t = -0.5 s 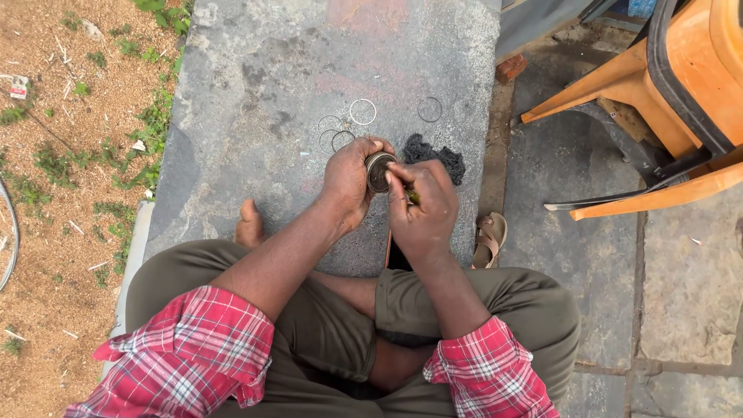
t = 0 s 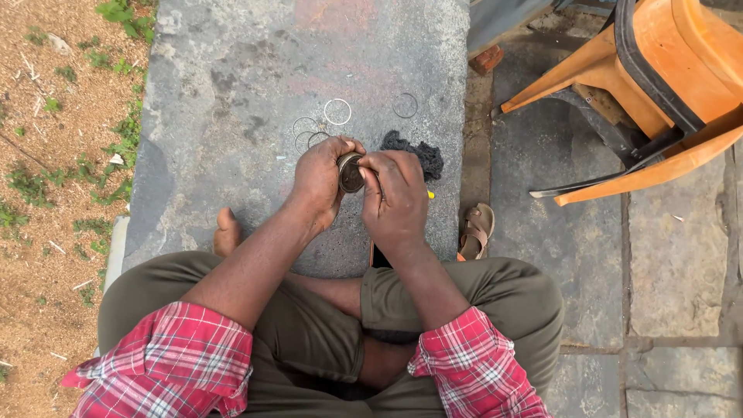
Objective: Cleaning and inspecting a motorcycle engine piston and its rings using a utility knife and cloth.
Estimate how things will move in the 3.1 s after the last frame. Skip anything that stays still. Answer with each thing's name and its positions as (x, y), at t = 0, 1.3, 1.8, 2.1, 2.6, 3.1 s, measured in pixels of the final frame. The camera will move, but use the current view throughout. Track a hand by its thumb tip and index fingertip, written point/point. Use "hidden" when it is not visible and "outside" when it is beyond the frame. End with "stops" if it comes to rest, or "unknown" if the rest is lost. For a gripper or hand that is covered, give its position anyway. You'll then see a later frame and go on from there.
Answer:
metal engine piston: (352, 172) (350, 164) (351, 161) stops
yellow utility knife: (397, 182) (386, 201) (396, 205) (393, 206) (388, 210) (382, 206)
left hand: (343, 147)/(357, 152) (337, 137)/(350, 140) (343, 134)/(356, 139) stops

